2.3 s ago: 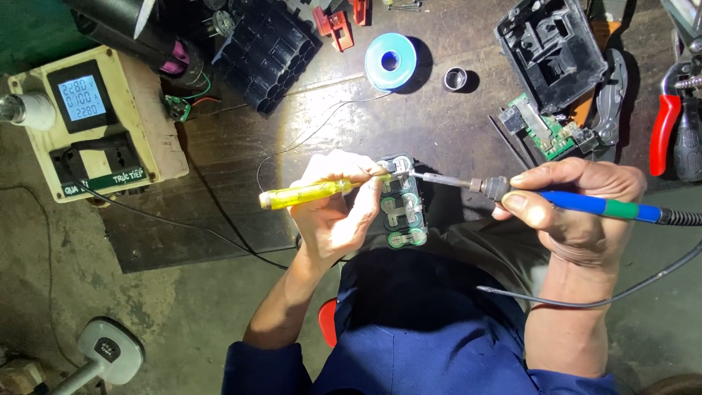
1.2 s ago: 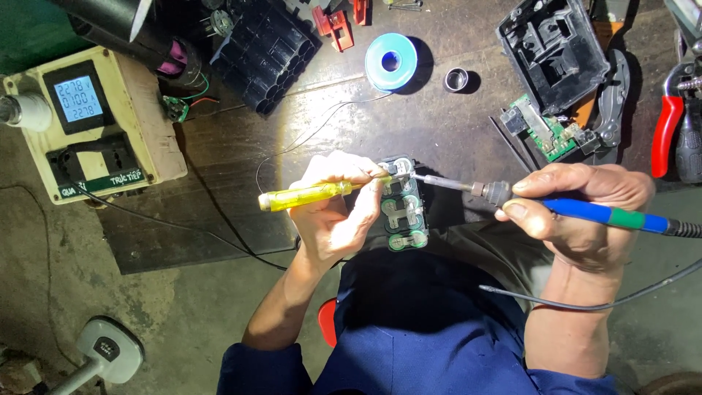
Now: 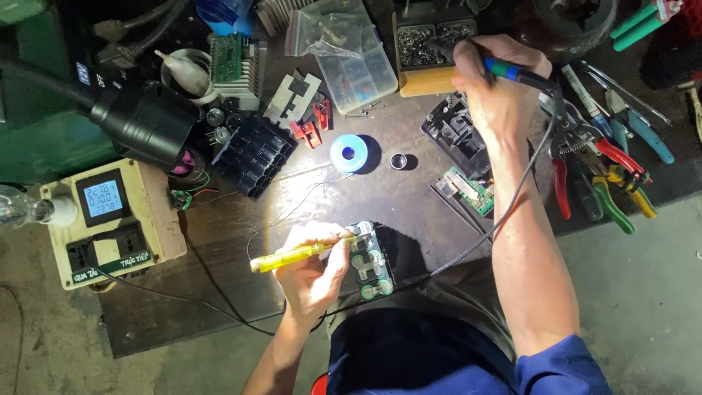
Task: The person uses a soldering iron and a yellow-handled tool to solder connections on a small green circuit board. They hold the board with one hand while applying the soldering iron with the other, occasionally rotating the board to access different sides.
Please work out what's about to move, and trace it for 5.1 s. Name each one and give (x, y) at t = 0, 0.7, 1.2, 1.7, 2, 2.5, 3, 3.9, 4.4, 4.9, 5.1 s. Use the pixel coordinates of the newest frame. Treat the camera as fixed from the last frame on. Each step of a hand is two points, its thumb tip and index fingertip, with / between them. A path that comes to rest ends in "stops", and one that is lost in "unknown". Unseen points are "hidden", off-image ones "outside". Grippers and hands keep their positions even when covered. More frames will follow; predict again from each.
soldering iron with blue and green handle: (489, 66) (483, 65) (484, 59) (499, 59) (496, 60) (484, 64) (488, 63) (531, 71) (525, 212) (482, 222) (474, 220)
left hand: (349, 262)/(327, 241) (347, 249)/(335, 237) (347, 246)/(341, 236) (347, 249)/(338, 236) (347, 248)/(339, 236) (348, 249)/(340, 238) (349, 247)/(341, 236) (349, 246)/(340, 236) (349, 245)/(338, 243) stops
right hand: (467, 49)/(456, 71) (458, 44)/(451, 68) (459, 35)/(456, 71) (474, 35)/(465, 56) (473, 36)/(462, 67) (463, 38)/(465, 70) (465, 36)/(465, 67) (511, 48)/(503, 60) (509, 208)/(502, 193) (470, 230)/(464, 211) (463, 228)/(455, 210)

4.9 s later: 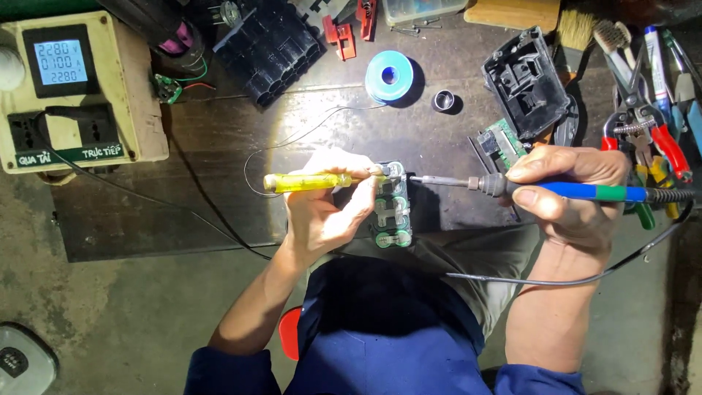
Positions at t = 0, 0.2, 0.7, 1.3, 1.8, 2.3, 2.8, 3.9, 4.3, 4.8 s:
soldering iron with blue and green handle: (540, 189) (531, 185) (523, 180) (525, 173) (524, 175) (527, 175) (524, 178) (524, 178) (528, 181) (521, 177)
right hand: (523, 195)/(519, 172) (515, 191)/(508, 170) (508, 189)/(502, 167) (511, 186)/(504, 165) (512, 188)/(505, 166) (514, 181)/(506, 160) (511, 187)/(504, 161) (510, 186)/(506, 163) (513, 188)/(512, 165) (508, 183)/(503, 162)

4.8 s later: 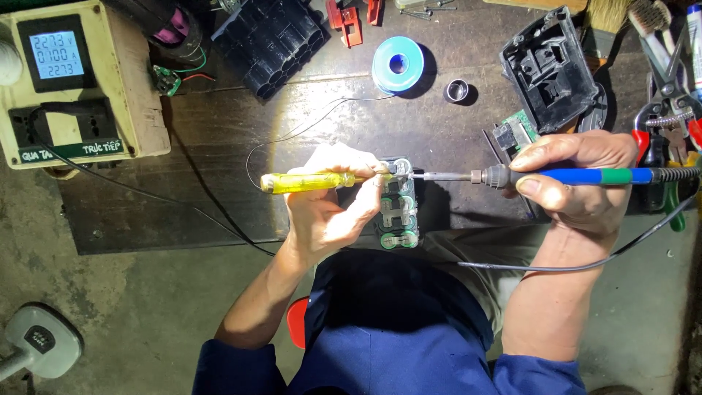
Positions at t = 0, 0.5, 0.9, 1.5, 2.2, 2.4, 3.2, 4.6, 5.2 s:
soldering iron with blue and green handle: (540, 176) (539, 174) (536, 174) (535, 175) (541, 180) (553, 183) (537, 183) (508, 192) (507, 192)
right hand: (525, 182)/(521, 158) (523, 176)/(520, 157) (525, 179)/(518, 156) (521, 178)/(516, 158) (527, 185)/(522, 165) (535, 189)/(535, 165) (518, 189)/(522, 167) (514, 211)/(507, 203) (510, 211)/(507, 197)

